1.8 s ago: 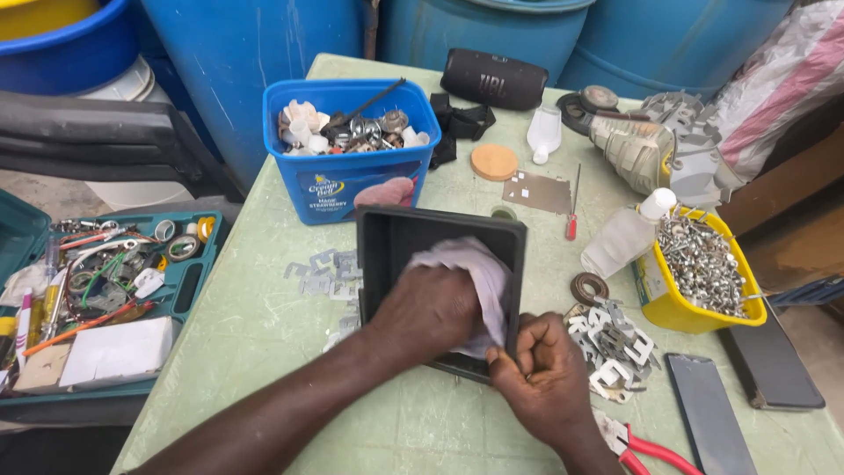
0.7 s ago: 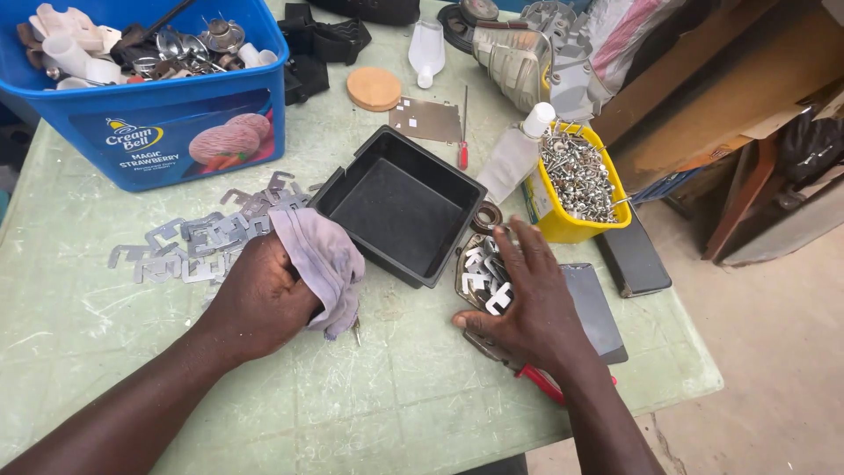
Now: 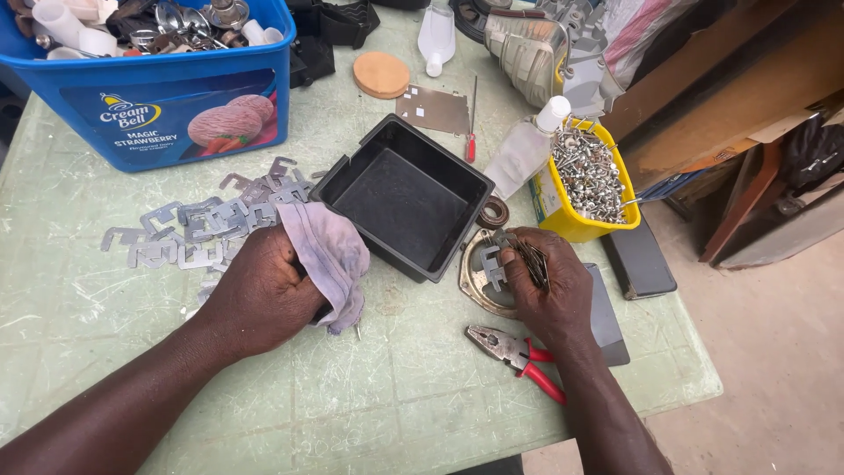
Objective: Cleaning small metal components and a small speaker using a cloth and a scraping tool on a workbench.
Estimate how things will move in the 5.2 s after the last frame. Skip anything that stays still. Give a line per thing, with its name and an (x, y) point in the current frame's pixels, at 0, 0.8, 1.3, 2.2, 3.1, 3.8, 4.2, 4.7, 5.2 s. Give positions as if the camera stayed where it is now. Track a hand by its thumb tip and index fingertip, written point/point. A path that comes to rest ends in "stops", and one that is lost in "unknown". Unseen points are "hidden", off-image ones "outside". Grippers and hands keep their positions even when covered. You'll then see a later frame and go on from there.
bunch of E-shaped metal plates: (530, 263) (569, 238) (443, 187) (392, 209) stops
few E-shaped metal plates: hidden (499, 265) (499, 265) (499, 265) (499, 238) (501, 217) (550, 199) (393, 191) hidden
left hand: (333, 273)/(351, 275) (356, 264)/(359, 254) (357, 265)/(356, 255) (361, 273)/(364, 263) (357, 274)/(361, 262) (359, 272)/(358, 265) (358, 274)/(358, 267) stops
right hand: (508, 251)/(511, 237) (559, 224)/(567, 221) (433, 178)/(438, 166) (536, 241)/(541, 227) (481, 246)/(479, 226) (482, 215)/(480, 210) (534, 194)/(531, 191) (386, 182)/(388, 180) (545, 233)/(538, 224)

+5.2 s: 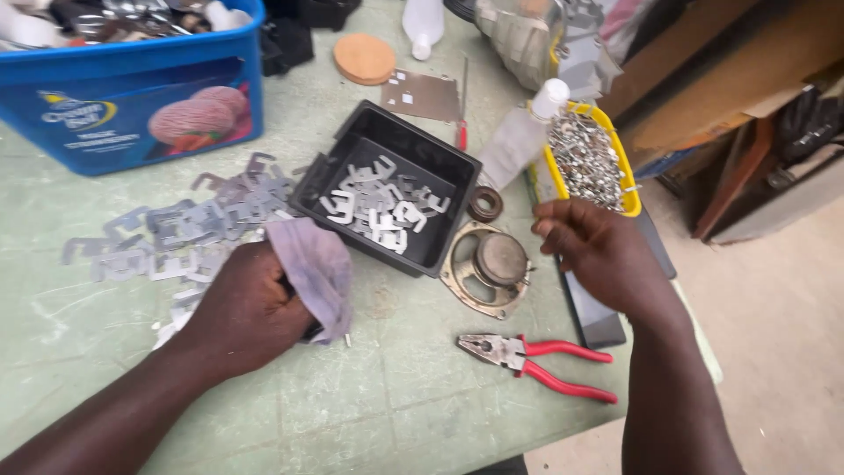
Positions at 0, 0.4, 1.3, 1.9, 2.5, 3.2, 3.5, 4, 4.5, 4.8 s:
black plastic tray: (388, 187) (388, 187) (388, 187) (388, 187) (380, 183) (376, 124) stops
lilac cloth: (315, 274) (321, 275) (316, 277) (318, 281) (310, 275) (320, 307) (405, 371) (387, 359) (364, 345) (351, 352)
single E-shaped metal plate: hidden hidden hidden (418, 194) (382, 294) (398, 232) (464, 229) (439, 140) hidden hidden
left hand: (340, 286)/(342, 270) (342, 286)/(344, 275) (350, 285)/(349, 272) (347, 284)/(345, 275) (341, 276)/(341, 272) (363, 314)/(368, 299) (396, 359)/(427, 332) (363, 335)/(397, 320) (347, 320)/(402, 306) (331, 328)/(394, 332)
right hand: (543, 229)/(536, 219) (530, 282)/(528, 270) (422, 207)/(426, 194) (432, 214)/(428, 192) (399, 280)/(371, 277) (412, 222)/(404, 221) (479, 219)/(463, 217) (455, 129)/(424, 133) (460, 45)/(460, 64) (451, 58)/(457, 84)

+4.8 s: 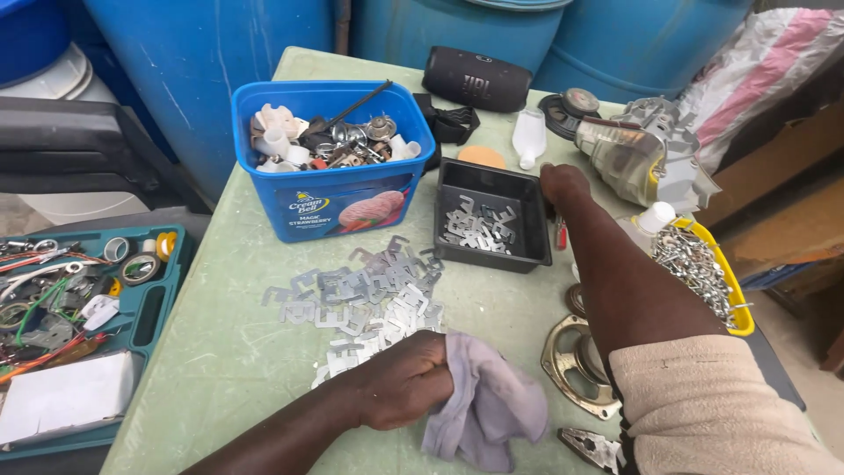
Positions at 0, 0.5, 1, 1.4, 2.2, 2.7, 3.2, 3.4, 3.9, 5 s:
lilac cloth: (487, 400) (483, 400) (480, 399) (465, 378) (378, 325) (363, 320) stops
single E-shaped metal plate: hidden hidden hidden hidden hidden (514, 416) (497, 428) (497, 428) (497, 428) (479, 385)
flat rectangular metal sheet: hidden hidden (551, 191) (564, 136) (508, 396) (470, 392) (482, 407) (470, 416) (468, 396) (468, 396)
thin brass scraping tool: (469, 396) (469, 396) (469, 396) (469, 396) (469, 396) (469, 396) (469, 396) (469, 396) (450, 388) (546, 361)
left hand: (457, 380)/(508, 394) (465, 378)/(506, 397) (469, 376)/(504, 385) (426, 330)/(438, 349) (351, 297)/(352, 272) (497, 462)/(460, 416) (475, 446)/(439, 430) (431, 406)/(423, 394) (398, 379)/(390, 376) (463, 382)/(457, 381)
right hand: (548, 164)/(550, 184) (550, 183)/(554, 189) (551, 176)/(556, 180) (575, 119)/(574, 108) (562, 389)/(560, 386) (485, 446)/(480, 371) (535, 395)/(523, 377) (522, 414)/(510, 391) (522, 395)/(514, 385) (510, 354)/(496, 346)

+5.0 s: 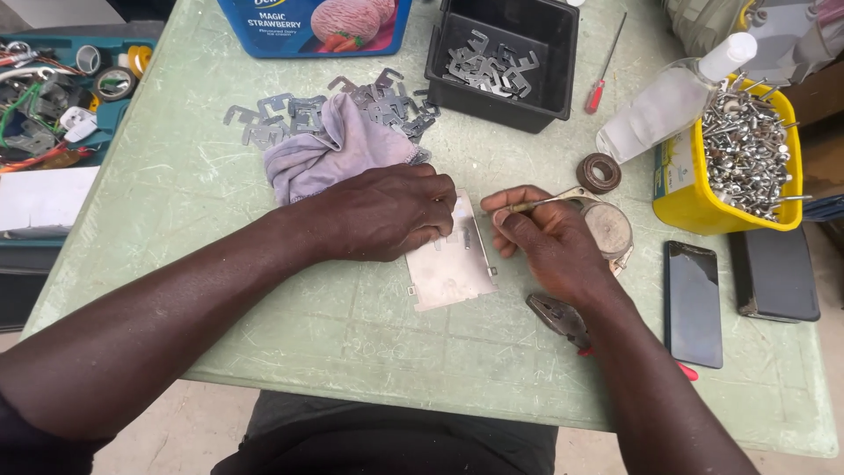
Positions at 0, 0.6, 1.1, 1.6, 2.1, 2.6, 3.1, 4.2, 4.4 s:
thin brass scraping tool: (525, 207) (506, 214) (507, 218) (506, 219) (500, 219) (501, 217) (500, 217) (500, 220) (505, 215)
right hand: (498, 216)/(486, 207) (488, 215)/(482, 220) (492, 214)/(482, 222) (490, 213)/(481, 224) (482, 213)/(477, 224) (483, 213)/(480, 222) (481, 212)/(478, 222) (479, 218)/(476, 226) (487, 211)/(481, 221)

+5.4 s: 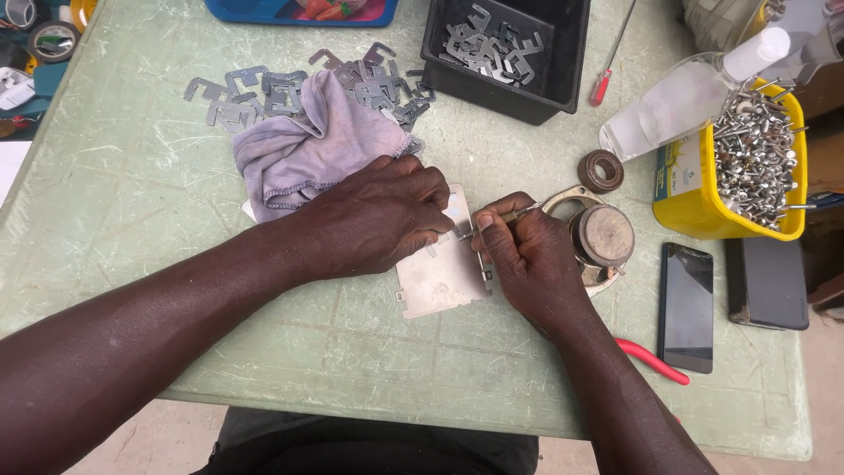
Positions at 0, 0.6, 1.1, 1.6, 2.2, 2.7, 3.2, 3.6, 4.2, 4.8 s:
thin brass scraping tool: (504, 219) (503, 219) (505, 217) (505, 213) (505, 213) (506, 212) (522, 207) (509, 209) (499, 254) (493, 253)
left hand: (438, 239)/(434, 239) (442, 240)/(435, 239) (442, 241)/(431, 240) (444, 240)/(434, 237) (448, 243)/(437, 233) (444, 242)/(434, 233) (439, 207)/(449, 206) (438, 267)/(420, 234) (436, 241)/(421, 233) (432, 229)/(408, 236)
right hand: (485, 214)/(477, 224) (483, 216)/(477, 226) (485, 212)/(479, 222) (489, 207)/(483, 217) (492, 204)/(483, 213) (490, 208)/(480, 217) (497, 204)/(487, 203) (489, 216)/(486, 202) (481, 254)/(487, 248) (475, 247)/(485, 249)

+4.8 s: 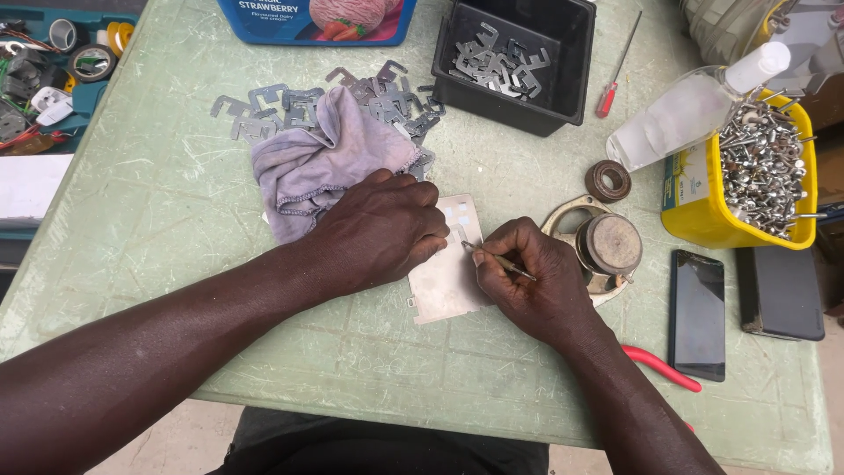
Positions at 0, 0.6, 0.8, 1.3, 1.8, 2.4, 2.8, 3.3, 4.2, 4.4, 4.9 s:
thin brass scraping tool: (501, 261) (495, 260) (495, 260) (504, 258) (504, 253) (507, 255) (511, 255) (507, 255) (516, 247) (514, 243) (504, 254)
left hand: (442, 238)/(418, 244) (441, 233)/(418, 246) (439, 234)/(418, 247) (439, 232)/(418, 246) (439, 233)/(418, 245) (439, 231)/(419, 244) (441, 232)/(418, 245) (441, 230)/(418, 244) (436, 243)/(424, 251) (437, 215)/(430, 218) (429, 227)/(411, 232)
right hand: (483, 256)/(493, 258) (478, 259)/(486, 254) (479, 260)/(485, 256) (487, 255)/(497, 257) (487, 247)/(495, 251) (488, 253)/(498, 255) (492, 251)/(501, 253) (489, 252)/(499, 254) (496, 241)/(502, 238) (491, 243)/(493, 232) (485, 255)/(487, 246)

